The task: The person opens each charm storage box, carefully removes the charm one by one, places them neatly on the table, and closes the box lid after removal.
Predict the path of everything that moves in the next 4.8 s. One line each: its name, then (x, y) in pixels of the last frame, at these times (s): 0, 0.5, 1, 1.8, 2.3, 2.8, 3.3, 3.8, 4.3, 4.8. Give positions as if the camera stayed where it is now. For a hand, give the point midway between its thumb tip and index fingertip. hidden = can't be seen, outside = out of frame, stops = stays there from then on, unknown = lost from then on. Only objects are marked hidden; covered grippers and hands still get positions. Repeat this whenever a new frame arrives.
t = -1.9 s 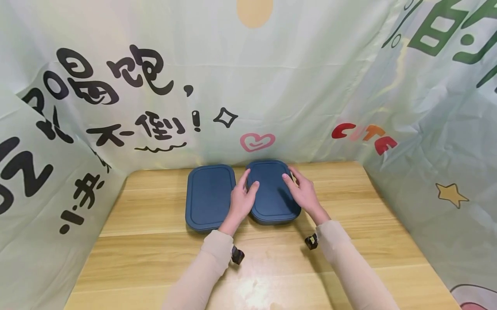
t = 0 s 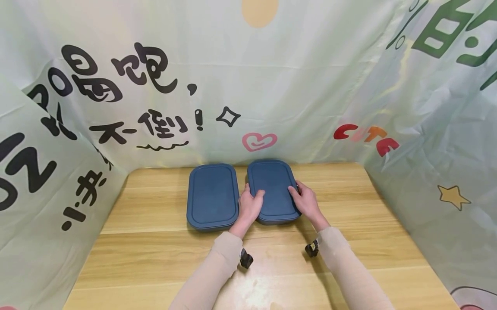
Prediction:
blue box lid: (274, 189) (274, 188) (274, 188) (274, 188) (274, 187) (274, 186) (279, 183) (283, 182) (285, 183) (287, 185)
left hand: (258, 186) (256, 184) (257, 184) (259, 184) (259, 183) (258, 180) (262, 173) (268, 172) (271, 173) (275, 173)
right hand: (297, 184) (297, 183) (297, 184) (297, 182) (297, 182) (298, 181) (303, 179) (305, 179) (306, 177) (284, 158)

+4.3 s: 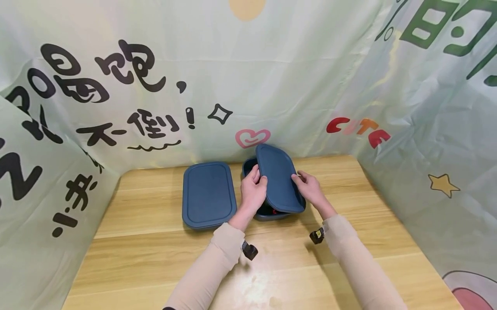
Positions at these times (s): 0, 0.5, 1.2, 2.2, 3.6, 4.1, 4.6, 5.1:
blue box lid: (280, 179) (281, 180) (284, 182) (292, 187) (305, 185) (315, 185) (316, 186) (318, 190)
left hand: (265, 169) (269, 169) (274, 169) (288, 174) (304, 185) (314, 201) (318, 217) (321, 225)
right hand: (300, 172) (277, 154) (273, 158) (285, 159) (305, 156) (321, 157) (331, 163) (338, 168)

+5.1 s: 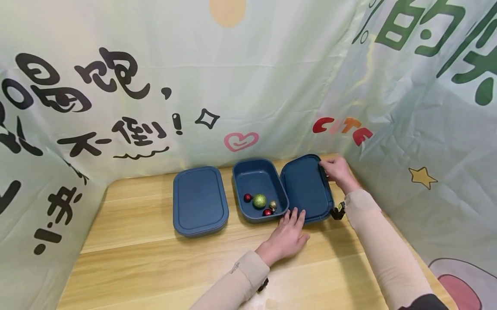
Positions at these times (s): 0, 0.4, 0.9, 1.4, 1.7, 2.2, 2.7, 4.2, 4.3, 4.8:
left hand: (311, 223) (312, 226) (312, 229) (313, 229) (314, 229) (316, 229) (320, 222) (315, 222) (315, 223) (255, 187)
right hand: (325, 167) (326, 169) (327, 175) (326, 180) (322, 181) (317, 195) (317, 191) (314, 184) (314, 182) (288, 169)

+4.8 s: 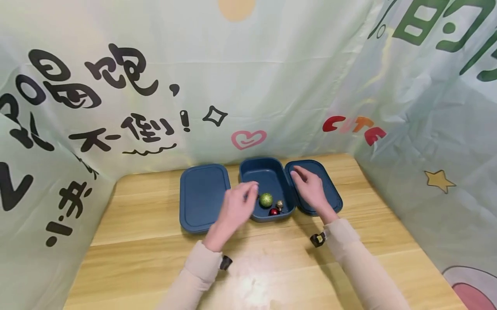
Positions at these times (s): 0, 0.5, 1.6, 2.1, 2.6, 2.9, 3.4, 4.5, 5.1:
blue box lid: (205, 196) (205, 196) (206, 196) (206, 196) (206, 196) (206, 196) (206, 195) (199, 190) (190, 194)
left hand: (262, 187) (195, 182) (183, 195) (184, 196) (184, 195) (184, 195) (185, 194) (180, 194) (175, 201)
right hand: (297, 169) (258, 181) (232, 192) (233, 195) (233, 197) (233, 196) (233, 197) (225, 185) (210, 188)

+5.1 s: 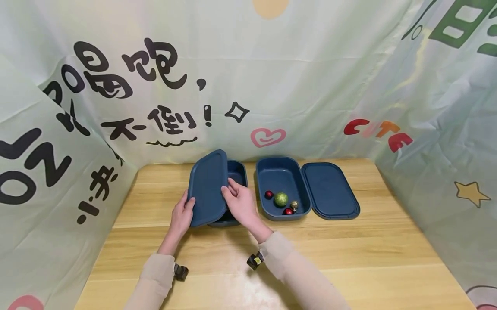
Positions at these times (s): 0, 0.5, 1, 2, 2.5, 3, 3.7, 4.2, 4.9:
blue box lid: (208, 188) (203, 192) (199, 199) (194, 202) (183, 200) (170, 202) (164, 209) (169, 211) (171, 213)
left hand: (193, 193) (192, 193) (205, 168) (205, 164) (186, 164) (158, 182) (143, 197) (151, 194) (160, 202)
right hand: (228, 183) (221, 185) (214, 189) (202, 190) (184, 203) (170, 228) (169, 240) (172, 241) (169, 246)

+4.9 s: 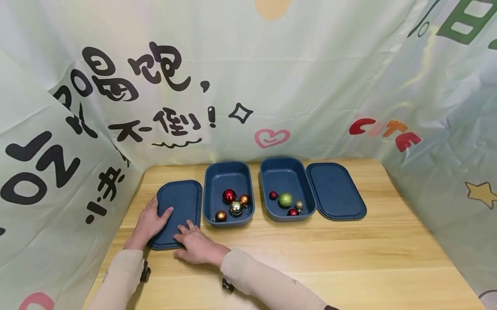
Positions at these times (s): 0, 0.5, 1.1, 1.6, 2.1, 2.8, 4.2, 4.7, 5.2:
left hand: (165, 202) (180, 214) (179, 210) (179, 208) (183, 198) (206, 186) unknown
right hand: (175, 246) (172, 254) (173, 244) (175, 242) (191, 235) (218, 212) (225, 217) (222, 219) (222, 215)

